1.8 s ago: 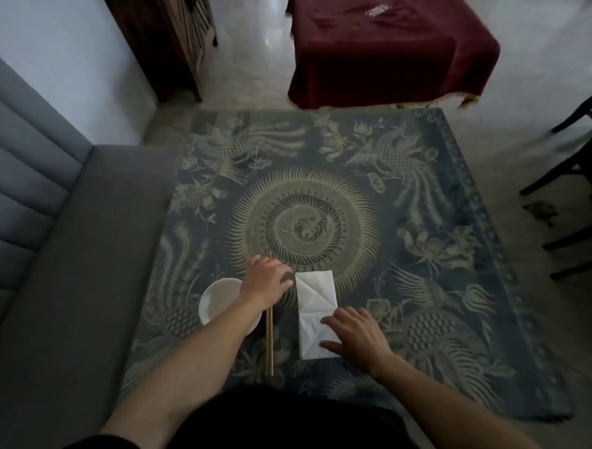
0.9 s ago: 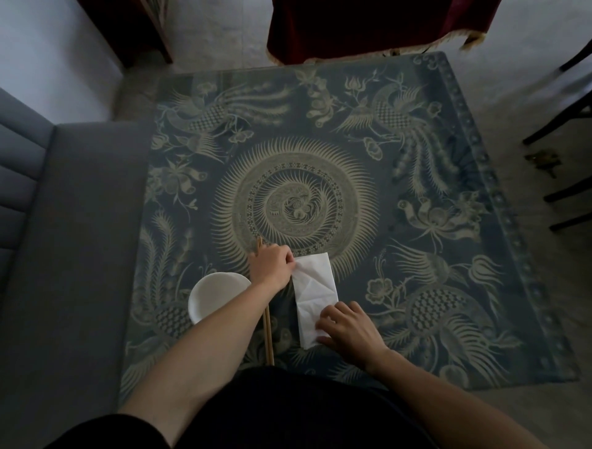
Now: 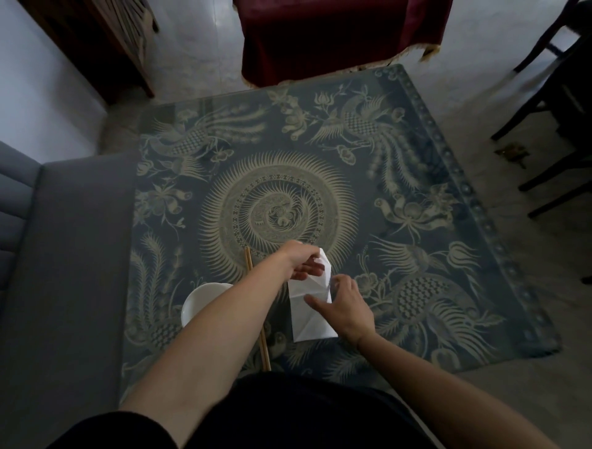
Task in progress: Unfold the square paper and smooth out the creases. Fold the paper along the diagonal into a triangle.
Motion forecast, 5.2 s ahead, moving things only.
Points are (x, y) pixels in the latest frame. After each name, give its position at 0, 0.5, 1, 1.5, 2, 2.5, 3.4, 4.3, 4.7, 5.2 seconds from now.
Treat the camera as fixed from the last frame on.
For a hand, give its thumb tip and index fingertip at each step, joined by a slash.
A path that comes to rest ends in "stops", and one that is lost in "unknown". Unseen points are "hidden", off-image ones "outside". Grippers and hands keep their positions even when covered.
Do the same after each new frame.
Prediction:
white square paper napkin: (311, 298) (331, 289) (326, 288) (326, 290) (329, 284) (328, 288) (326, 290) stops
left hand: (318, 256)/(318, 257) (332, 254)/(328, 249) (334, 318)/(321, 267) (313, 330)/(298, 268) (335, 286)/(327, 258) (318, 293)/(302, 266) (305, 298)/(286, 271) (289, 259)/(287, 258) (297, 269)/(291, 259) (296, 258)/(294, 258)
right hand: (307, 296)/(329, 287) (366, 296)/(368, 289) (332, 310)/(336, 262) (345, 328)/(349, 265) (337, 283)/(336, 255) (344, 290)/(350, 261) (352, 310)/(360, 278) (365, 332)/(360, 301) (357, 332)/(349, 301) (345, 329)/(339, 299)

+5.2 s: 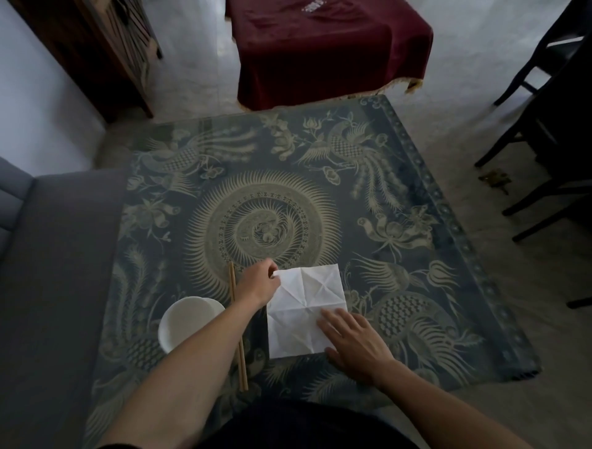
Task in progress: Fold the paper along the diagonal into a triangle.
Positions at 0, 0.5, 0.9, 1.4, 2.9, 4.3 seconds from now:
white square paper napkin: (306, 309) (301, 309) (317, 314) (318, 312) (313, 318) (317, 309)
left hand: (278, 274)/(276, 274) (290, 279)/(289, 277) (306, 311)/(307, 309) (317, 330)/(317, 329) (254, 321)/(260, 315) (265, 310)/(269, 297)
right hand: (325, 347)/(320, 315) (317, 313)/(313, 289) (340, 290)/(341, 269) (346, 273)/(346, 275) (349, 279)/(345, 275) (364, 295)/(351, 270)

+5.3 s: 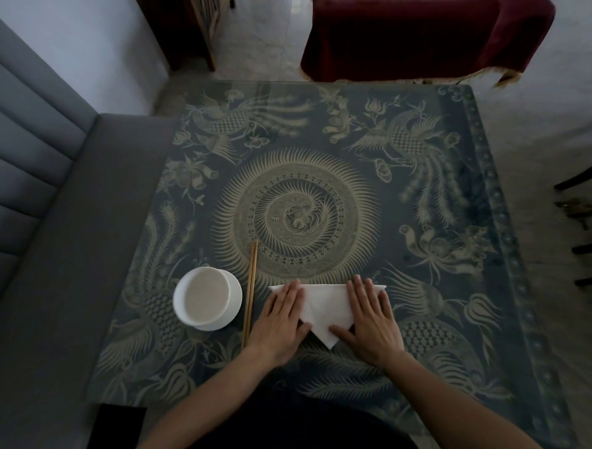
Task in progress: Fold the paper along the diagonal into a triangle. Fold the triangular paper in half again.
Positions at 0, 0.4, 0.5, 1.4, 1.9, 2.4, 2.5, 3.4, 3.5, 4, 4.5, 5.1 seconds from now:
white square paper napkin: (327, 309) (330, 310) (330, 310) (331, 305) (330, 308) (327, 304) (328, 305) (325, 308) (325, 308) (328, 308) (330, 310) (354, 310)
left hand: (307, 319)/(298, 285) (297, 313)/(278, 282) (295, 310)/(275, 279) (335, 319)/(324, 285) (297, 308)/(283, 280) (324, 339)/(315, 305) (316, 340)/(308, 308) (294, 288)/(289, 265) (294, 289)/(291, 271) (291, 297)/(289, 291) (311, 290)/(315, 282) (358, 284)/(360, 289)
right hand: (332, 323)/(356, 282) (351, 310)/(385, 278) (353, 306)/(385, 277) (328, 320)/(343, 282) (363, 300)/(385, 275) (331, 342)/(339, 308) (332, 344)/(341, 309) (344, 333)/(343, 301) (342, 338)/(340, 306) (346, 348)/(342, 318) (344, 342)/(341, 311) (373, 357)/(370, 329)

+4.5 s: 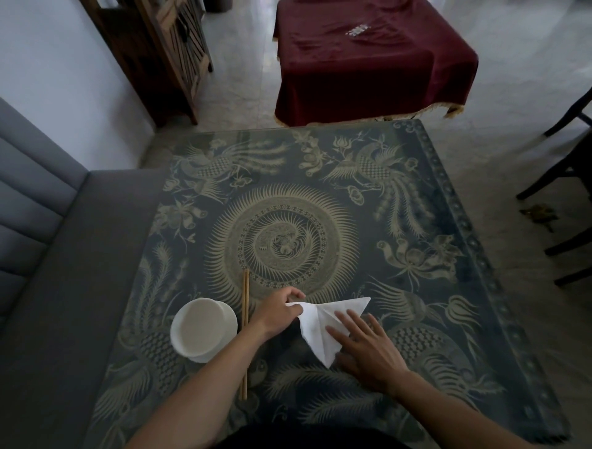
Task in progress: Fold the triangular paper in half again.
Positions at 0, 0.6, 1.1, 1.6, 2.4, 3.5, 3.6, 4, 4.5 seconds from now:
white square paper napkin: (322, 326) (344, 323) (348, 324) (347, 326) (350, 311) (349, 310) (349, 310) (348, 309) (348, 314)
left hand: (302, 308)/(305, 300) (344, 297)/(346, 302) (368, 281)/(366, 302) (371, 291)/(367, 305) (353, 358)/(353, 329) (364, 348)/(371, 311) (364, 348)/(371, 314) (361, 351)/(370, 315) (344, 354)/(344, 322)
right hand: (338, 355)/(332, 326) (367, 367)/(361, 340) (376, 351)/(376, 313) (382, 352)/(377, 315) (387, 333)/(385, 307) (388, 339)/(385, 306) (388, 338)/(385, 306) (386, 343)/(376, 310) (368, 339)/(371, 303)

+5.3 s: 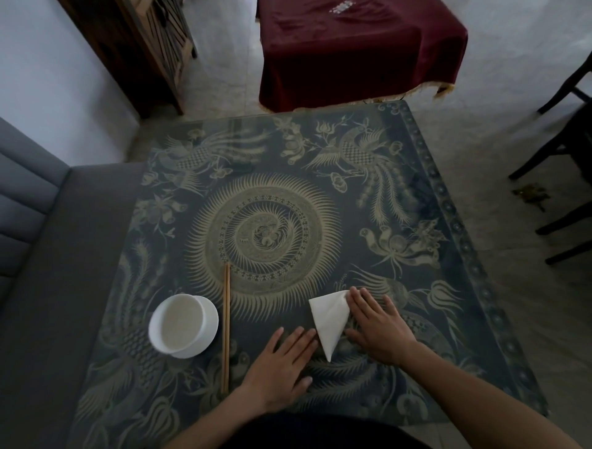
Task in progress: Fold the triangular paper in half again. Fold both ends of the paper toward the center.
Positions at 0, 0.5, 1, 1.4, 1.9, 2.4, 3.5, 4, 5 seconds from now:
left hand: (309, 377)/(310, 341) (321, 329)/(316, 298) (318, 323)/(314, 290) (320, 331)/(318, 298) (303, 397)/(306, 349) (319, 326)/(317, 295) (316, 390)/(310, 350) (329, 325)/(319, 291) (319, 327)/(317, 288)
right hand: (346, 328)/(350, 291) (336, 315)/(347, 293) (330, 318)/(349, 294) (336, 314)/(350, 296) (329, 321)/(348, 296) (330, 326)/(347, 290) (350, 318)/(358, 287) (329, 326)/(344, 294) (319, 335)/(347, 291)

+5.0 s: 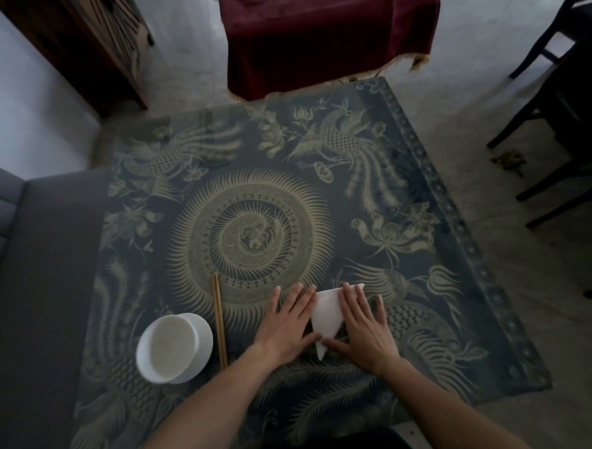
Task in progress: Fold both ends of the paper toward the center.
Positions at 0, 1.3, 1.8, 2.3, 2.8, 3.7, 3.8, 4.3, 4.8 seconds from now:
white square paper napkin: (328, 314) (331, 315) (334, 317) (332, 317) (336, 321) (337, 328) (335, 327) (322, 312) (304, 324)
left hand: (321, 330)/(314, 288) (315, 303)/(318, 280) (316, 309)/(315, 297) (320, 309)/(317, 292) (317, 318)/(320, 299) (331, 317)/(333, 305) (326, 312)/(329, 302) (297, 302)/(299, 294) (285, 305)/(287, 300)
right hand: (322, 339)/(345, 288) (335, 332)/(348, 294) (335, 332)/(347, 297) (335, 331)/(343, 300) (337, 332)/(343, 300) (338, 329)/(342, 319) (338, 325)/(341, 321) (320, 301)/(328, 305) (314, 341)/(314, 307)

